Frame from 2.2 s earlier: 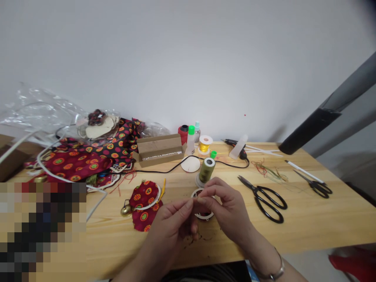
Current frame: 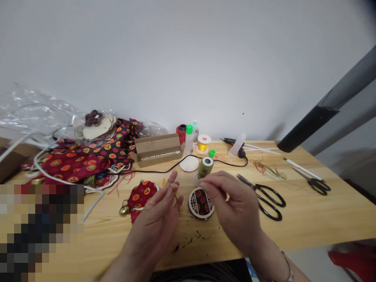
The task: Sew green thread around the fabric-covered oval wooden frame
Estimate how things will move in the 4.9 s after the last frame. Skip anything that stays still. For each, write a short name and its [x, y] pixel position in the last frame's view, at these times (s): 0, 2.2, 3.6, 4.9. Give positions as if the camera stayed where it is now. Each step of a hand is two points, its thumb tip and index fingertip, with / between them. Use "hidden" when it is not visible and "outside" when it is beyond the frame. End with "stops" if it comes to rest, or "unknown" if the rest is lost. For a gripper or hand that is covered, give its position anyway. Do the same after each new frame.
strand of green thread: [187, 183] [175, 185] [196, 197] [187, 185]
left hand: [176, 186]/[176, 185] [141, 182]/[141, 192] [192, 204]/[201, 201] [183, 188]/[186, 190]
right hand: [205, 185]/[198, 188] [212, 186]/[212, 193] [207, 192]/[205, 199] [192, 172]/[189, 159]

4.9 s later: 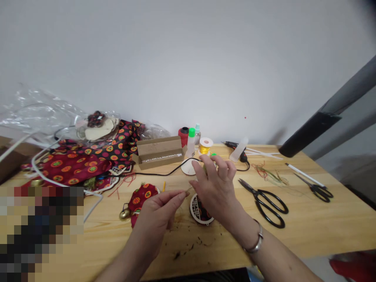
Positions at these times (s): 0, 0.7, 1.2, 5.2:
strand of green thread: [190, 190] [200, 181] [187, 195] [185, 209]
left hand: [186, 193]/[189, 195] [199, 182]/[200, 185] [180, 197]/[183, 201] [181, 210]/[184, 216]
right hand: [195, 177]/[192, 163] [225, 146]/[228, 139] [207, 143]/[216, 132] [224, 192]/[229, 171]

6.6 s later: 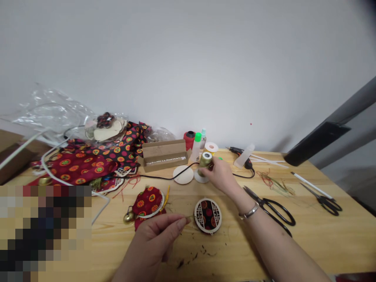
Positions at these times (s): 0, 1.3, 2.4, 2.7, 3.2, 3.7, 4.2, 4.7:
large black scissors: [270, 208] [270, 208] [270, 208] [270, 208] [270, 208] [265, 205] [265, 206] [269, 225]
pale wooden disc: [183, 175] [170, 178] stops
strand of green thread: [190, 219] [202, 205] [206, 205] [207, 207] [207, 211] [200, 207] stops
left hand: [188, 217]/[189, 225] [204, 206]/[206, 206] [203, 206]/[212, 195] [207, 214]/[214, 202] [207, 216]/[211, 218] [199, 207]/[198, 208] stops
right hand: [203, 167]/[207, 166] [200, 210]/[194, 206] [213, 211]/[211, 225] [212, 210]/[212, 223] [213, 206]/[211, 213] [262, 208]/[262, 204] [275, 215]/[269, 207] [259, 234]/[255, 216]

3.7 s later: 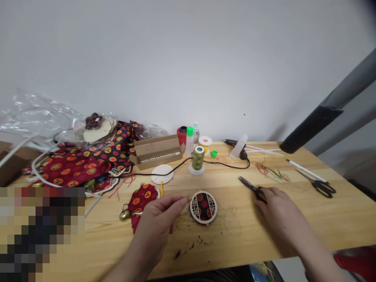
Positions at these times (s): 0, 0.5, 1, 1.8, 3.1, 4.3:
large black scissors: [258, 193] [259, 194] [259, 211] [211, 230] [206, 221] [253, 193]
strand of green thread: [191, 200] [192, 199] [189, 200] [189, 200] [187, 202] [182, 199]
left hand: [189, 199]/[190, 201] [189, 199]/[190, 201] [188, 198]/[190, 203] [187, 202]/[189, 204] [189, 205]/[196, 199] [180, 200]/[182, 200]
right hand: [256, 196]/[256, 193] [269, 202]/[263, 194] [251, 221]/[247, 204] [209, 259]/[209, 241] [199, 245]/[208, 236] [252, 195]/[258, 203]

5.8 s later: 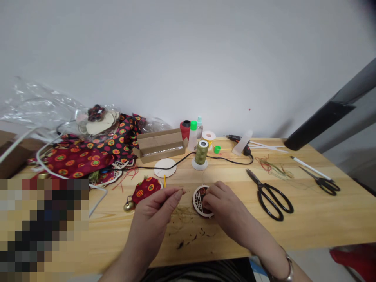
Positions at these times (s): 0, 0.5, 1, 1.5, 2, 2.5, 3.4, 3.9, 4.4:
strand of green thread: [187, 208] [202, 189] [200, 185] [202, 186] [201, 188] [202, 189] stops
left hand: [182, 194]/[183, 193] [205, 190]/[211, 191] [197, 184]/[200, 190] [200, 187]/[203, 188] [203, 188]/[203, 198] [206, 189]/[209, 195] [208, 193]/[214, 199] [206, 193]/[214, 198] [209, 195]/[210, 212]
right hand: [209, 203]/[207, 210] [209, 186]/[206, 193] [204, 183]/[201, 187] [206, 186]/[208, 192] [203, 194]/[199, 197] [203, 191]/[205, 193] [207, 190]/[205, 195] [211, 186]/[210, 195] [209, 186]/[206, 194]

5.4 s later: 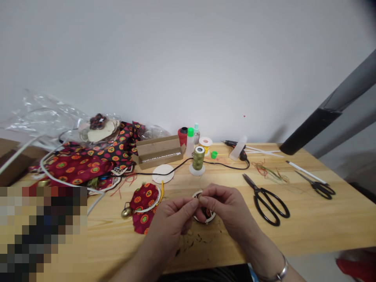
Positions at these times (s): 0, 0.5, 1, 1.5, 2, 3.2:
strand of green thread: [199, 198] [199, 201] [200, 198] [212, 193] [222, 189] [225, 182]
left hand: [201, 199]/[204, 219] [203, 201]/[201, 223] [202, 201]/[202, 222] [203, 201]/[205, 211] [194, 194]/[195, 205] [189, 190]/[188, 203]
right hand: [199, 198]/[202, 204] [199, 203]/[199, 201] [200, 199]/[205, 204] [222, 179]/[217, 184] [269, 171]/[268, 178] [327, 160]/[341, 169]

